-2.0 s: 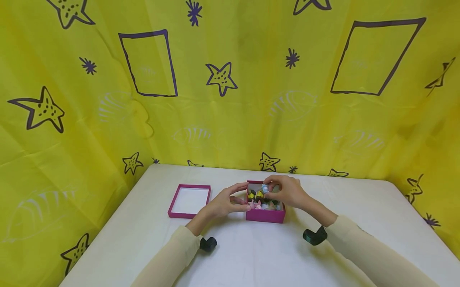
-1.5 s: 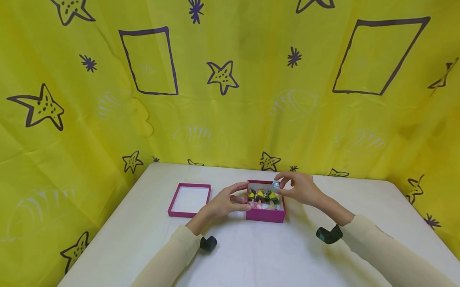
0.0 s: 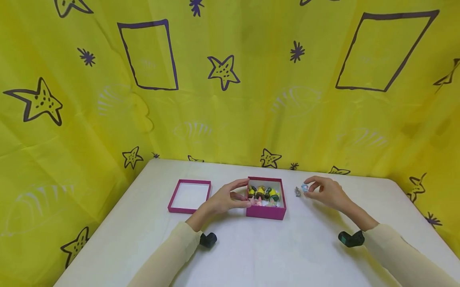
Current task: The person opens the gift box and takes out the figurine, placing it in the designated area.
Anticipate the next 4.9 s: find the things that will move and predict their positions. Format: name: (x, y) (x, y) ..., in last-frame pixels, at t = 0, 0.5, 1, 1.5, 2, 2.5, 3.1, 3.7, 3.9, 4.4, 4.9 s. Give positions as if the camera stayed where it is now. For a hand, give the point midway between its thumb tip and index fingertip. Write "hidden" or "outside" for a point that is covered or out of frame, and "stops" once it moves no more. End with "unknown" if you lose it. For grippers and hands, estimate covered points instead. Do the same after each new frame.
right hand: (308, 190) (308, 194) (307, 195) (306, 195) (307, 194) (306, 192) (306, 189) (301, 184) (298, 182) (288, 183) (275, 190)

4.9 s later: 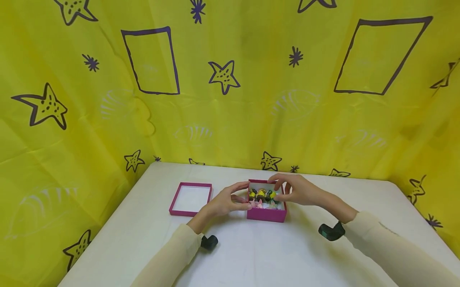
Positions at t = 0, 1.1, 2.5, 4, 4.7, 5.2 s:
cream and grey figurine: (270, 205) (270, 205) (271, 205) (273, 190) (286, 189) (295, 192)
right hand: (275, 192) (274, 206) (274, 207) (276, 193) (291, 192) (300, 194)

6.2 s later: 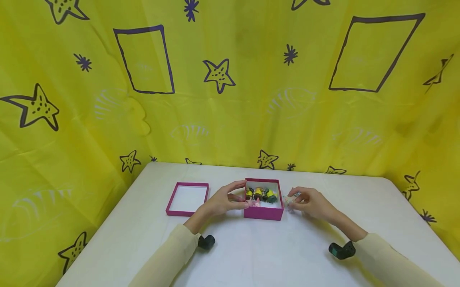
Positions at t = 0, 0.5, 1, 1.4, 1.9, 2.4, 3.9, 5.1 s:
right hand: (293, 202) (290, 204) (292, 204) (292, 204) (292, 205) (293, 205) (294, 189) (277, 187)

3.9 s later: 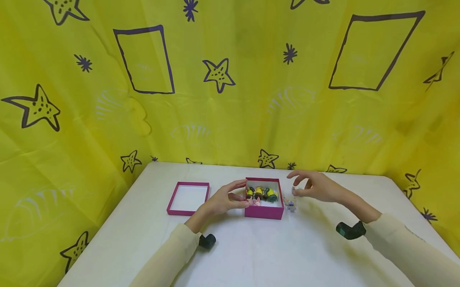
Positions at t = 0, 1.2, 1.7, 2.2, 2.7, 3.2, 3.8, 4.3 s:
right hand: (294, 188) (277, 187) (265, 193) (262, 202) (261, 205) stops

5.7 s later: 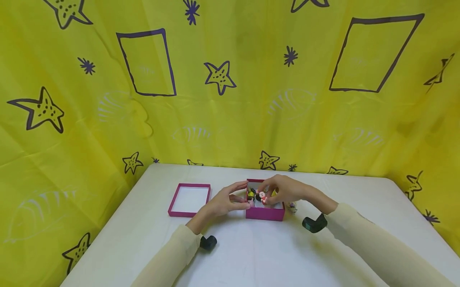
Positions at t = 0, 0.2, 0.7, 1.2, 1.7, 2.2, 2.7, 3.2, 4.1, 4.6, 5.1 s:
pink and red figurine: (264, 197) (263, 192) (264, 189) (268, 189) (281, 189) (293, 191) (302, 194) (302, 201) (303, 208) stops
right hand: (265, 199) (265, 193) (267, 190) (271, 190) (284, 191) (297, 193) (306, 196) (307, 201) (305, 208) stops

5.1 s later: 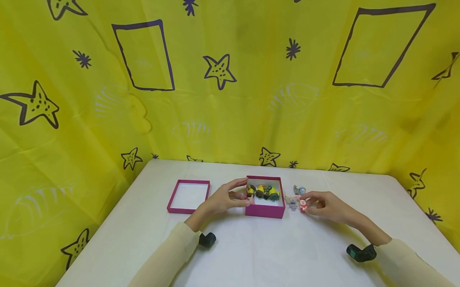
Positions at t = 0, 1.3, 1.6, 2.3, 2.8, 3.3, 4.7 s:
right hand: (306, 206) (308, 205) (310, 201) (302, 192) (288, 187) (274, 188) (253, 203)

